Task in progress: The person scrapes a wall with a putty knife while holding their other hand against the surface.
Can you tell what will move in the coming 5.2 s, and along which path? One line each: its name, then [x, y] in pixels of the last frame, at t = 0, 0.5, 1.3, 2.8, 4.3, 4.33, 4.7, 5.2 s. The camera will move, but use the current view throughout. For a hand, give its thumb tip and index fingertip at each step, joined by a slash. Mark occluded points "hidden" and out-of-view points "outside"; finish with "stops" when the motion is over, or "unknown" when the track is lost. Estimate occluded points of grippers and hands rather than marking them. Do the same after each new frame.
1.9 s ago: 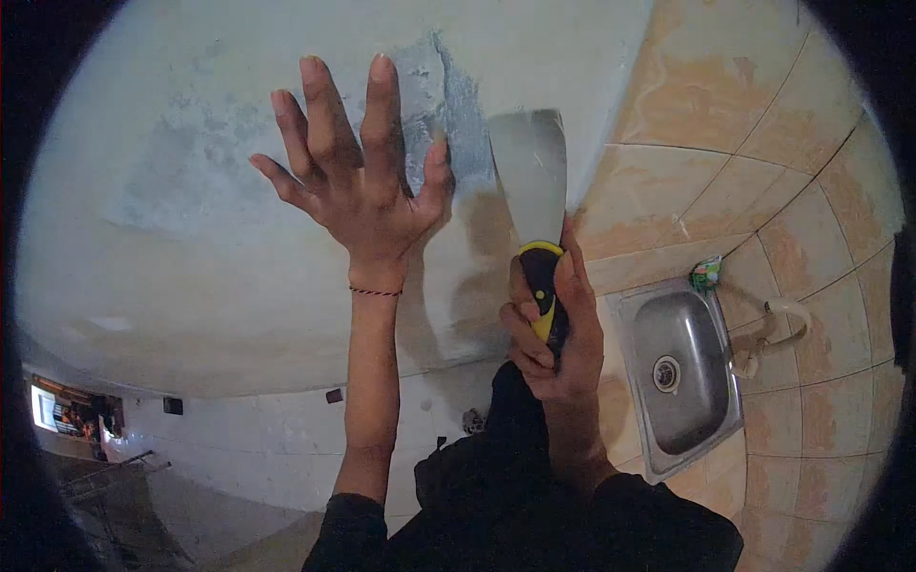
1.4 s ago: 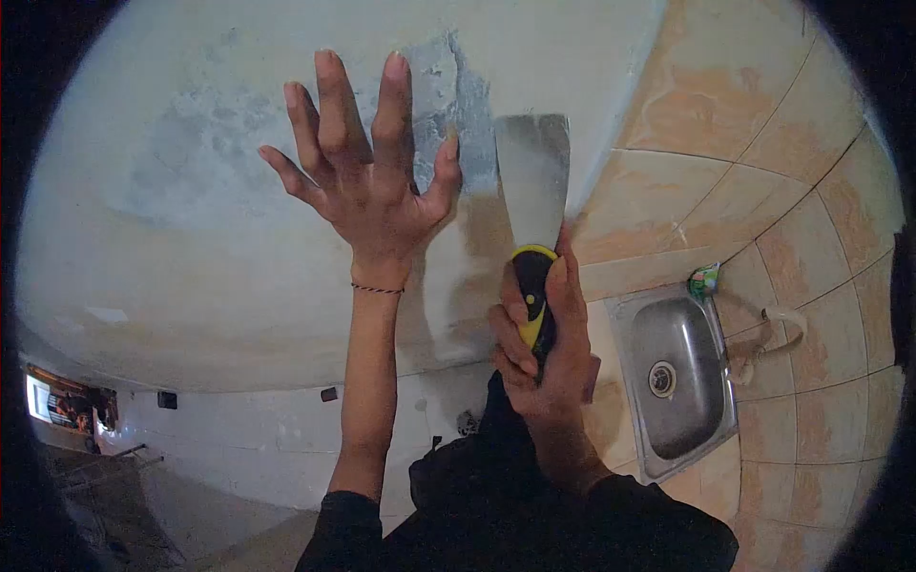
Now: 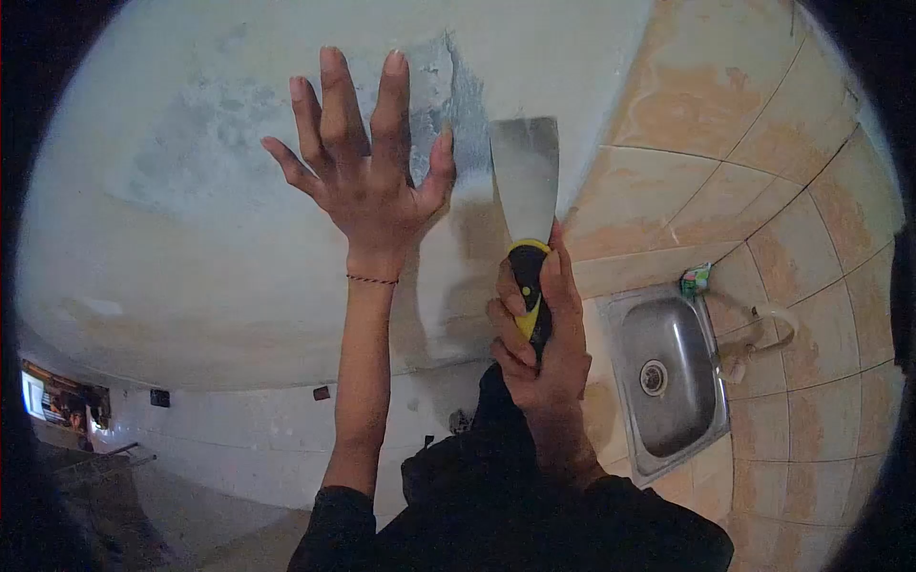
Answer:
putty knife with black and yellow handle: [528, 232] [529, 228] [536, 216] [500, 237] [506, 231] [507, 233] [507, 227] [507, 234]
left hand: [446, 128]/[403, 58] [446, 128]/[405, 61] [447, 130]/[403, 60] [426, 155]/[405, 60] [433, 162]/[401, 63] [434, 162]/[401, 62] [442, 156]/[404, 57] [448, 165]/[413, 59]
right hand: [565, 256]/[536, 215] [566, 252]/[537, 210] [582, 247]/[548, 194] [537, 267]/[513, 210] [545, 268]/[516, 237] [545, 268]/[517, 230] [549, 262]/[514, 212] [548, 265]/[519, 216]

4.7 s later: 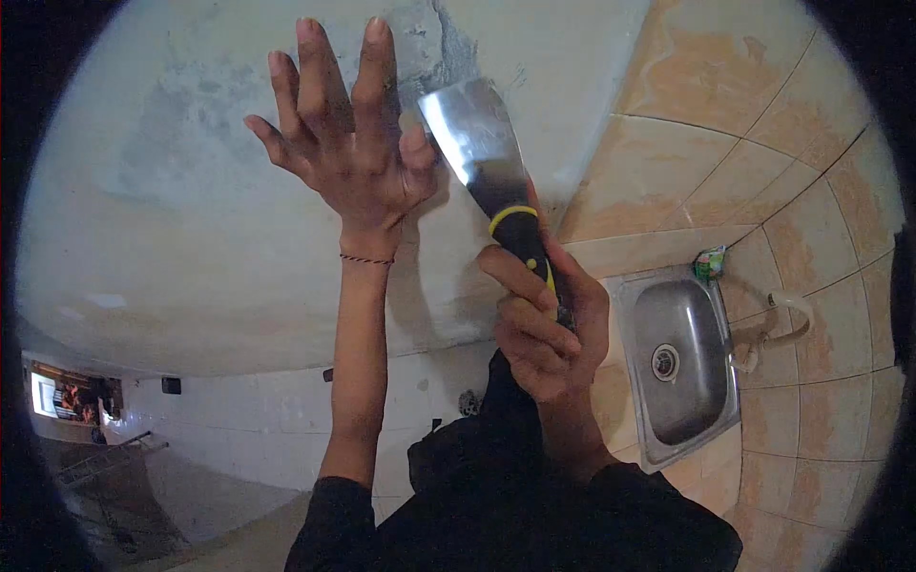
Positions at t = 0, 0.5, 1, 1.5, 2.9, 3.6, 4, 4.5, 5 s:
right hand: [555, 239]/[516, 185] [554, 243]/[521, 189] [548, 242]/[516, 185] [550, 245]/[519, 187] [552, 246]/[519, 188] [551, 242]/[519, 210] [551, 246]/[517, 212] [560, 235]/[541, 237] [562, 242]/[530, 226]

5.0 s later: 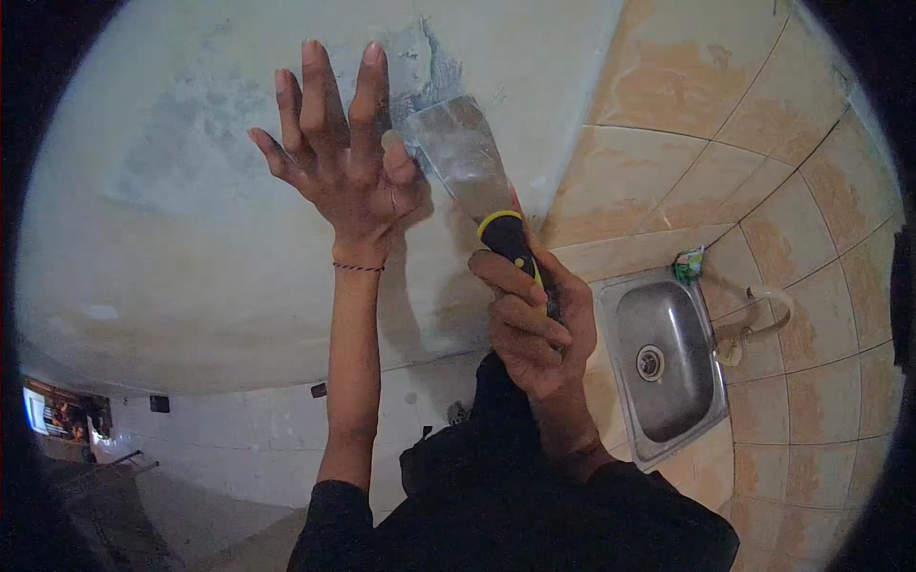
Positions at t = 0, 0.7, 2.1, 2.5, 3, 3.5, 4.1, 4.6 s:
putty knife with black and yellow handle: [495, 206] [520, 203] stops
right hand: [541, 241]/[512, 227] [562, 238]/[530, 219] [557, 219]/[521, 174] [555, 221]/[521, 171] [546, 230]/[519, 180] [549, 221]/[520, 175] stops

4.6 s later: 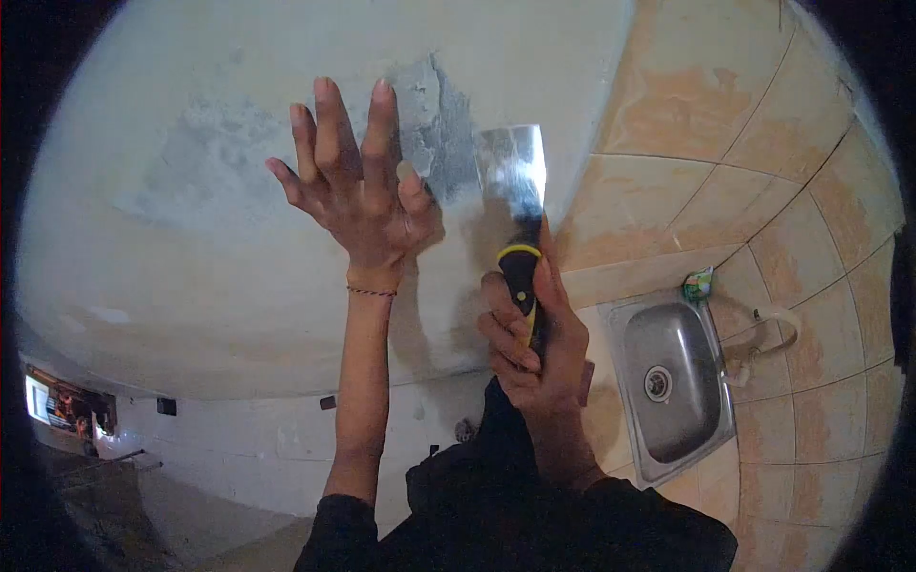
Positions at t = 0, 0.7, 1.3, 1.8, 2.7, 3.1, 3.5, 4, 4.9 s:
putty knife with black and yellow handle: [518, 237] [516, 226] [515, 233] [513, 231] [516, 237] [518, 229] [542, 277] [477, 245] [474, 248]
left hand: [408, 167]/[388, 86] [405, 168]/[388, 85] [401, 166]/[383, 84] [399, 171]/[385, 83] [398, 168]/[382, 83] [396, 164]/[383, 84] [394, 165]/[383, 85] [403, 173]/[389, 83] [382, 147]/[368, 79]
right hand: [557, 258]/[528, 206] [552, 251]/[532, 193] [554, 256]/[529, 201] [550, 254]/[528, 198] [552, 260]/[531, 207] [558, 254]/[525, 213] [573, 303]/[547, 251] [473, 278]/[492, 213] [511, 266]/[482, 289]

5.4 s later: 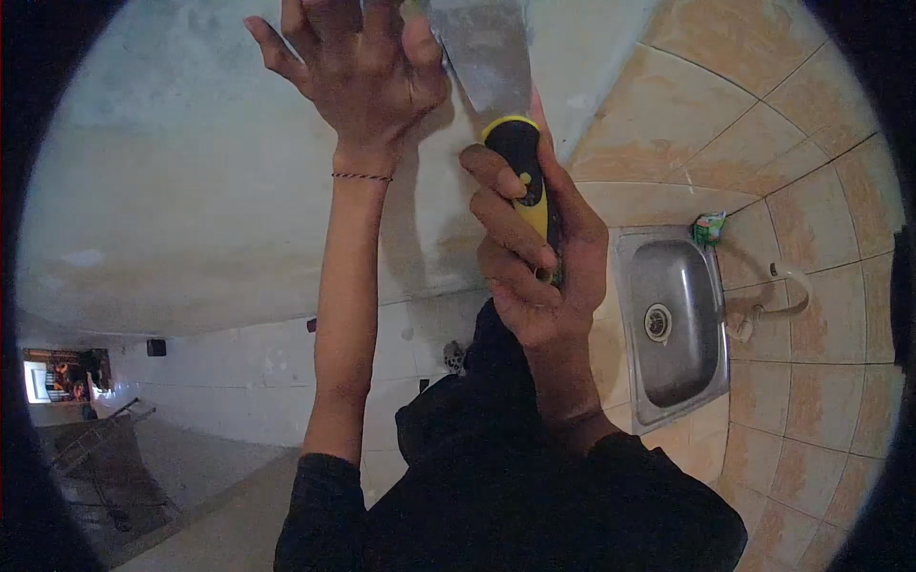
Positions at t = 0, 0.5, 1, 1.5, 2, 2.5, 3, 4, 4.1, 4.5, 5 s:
putty knife with black and yellow handle: [508, 113] [508, 102] [513, 99] [522, 95] [519, 104] [609, 110] [574, 108] [559, 103] [561, 94] [557, 104] [555, 109]
right hand: [555, 143]/[520, 164] [558, 142]/[515, 145] [559, 135]/[518, 102] [570, 126]/[545, 142] [569, 130]/[528, 119] [607, 147]/[624, 79] [556, 148]/[555, 88] [536, 159]/[542, 66] [543, 156]/[535, 68] [530, 165]/[537, 69] [516, 167]/[540, 64]

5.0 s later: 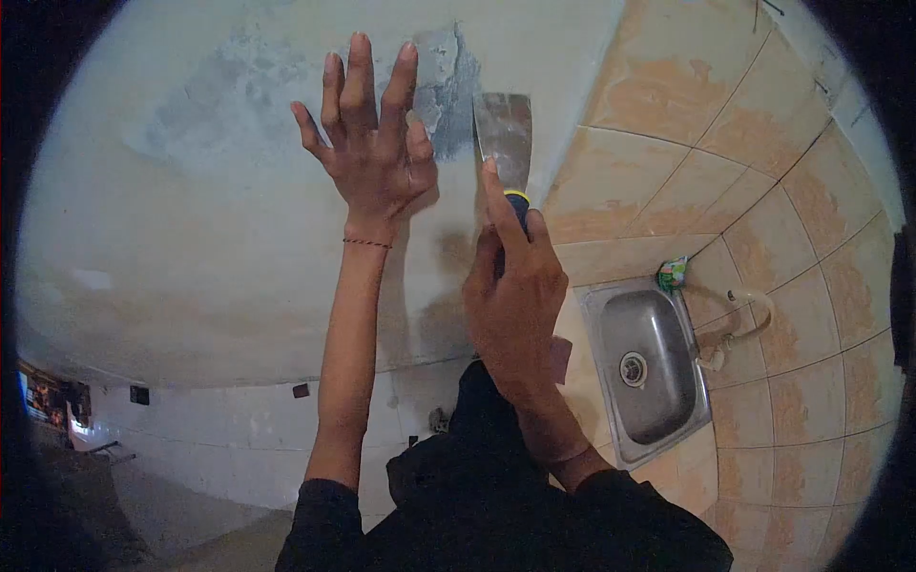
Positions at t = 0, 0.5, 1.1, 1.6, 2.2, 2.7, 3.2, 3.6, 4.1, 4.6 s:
putty knife with black and yellow handle: [511, 190] [511, 183] [511, 191] [516, 176] [516, 172] [536, 235] [479, 196] [468, 193] stops
right hand: [486, 234]/[499, 158] [488, 231]/[499, 155] [488, 239]/[499, 162] [497, 211]/[496, 152] [500, 208]/[500, 151] [538, 272]/[543, 212] [518, 216]/[445, 209] [496, 209]/[455, 220] [492, 208]/[464, 224] [498, 210]/[492, 245]

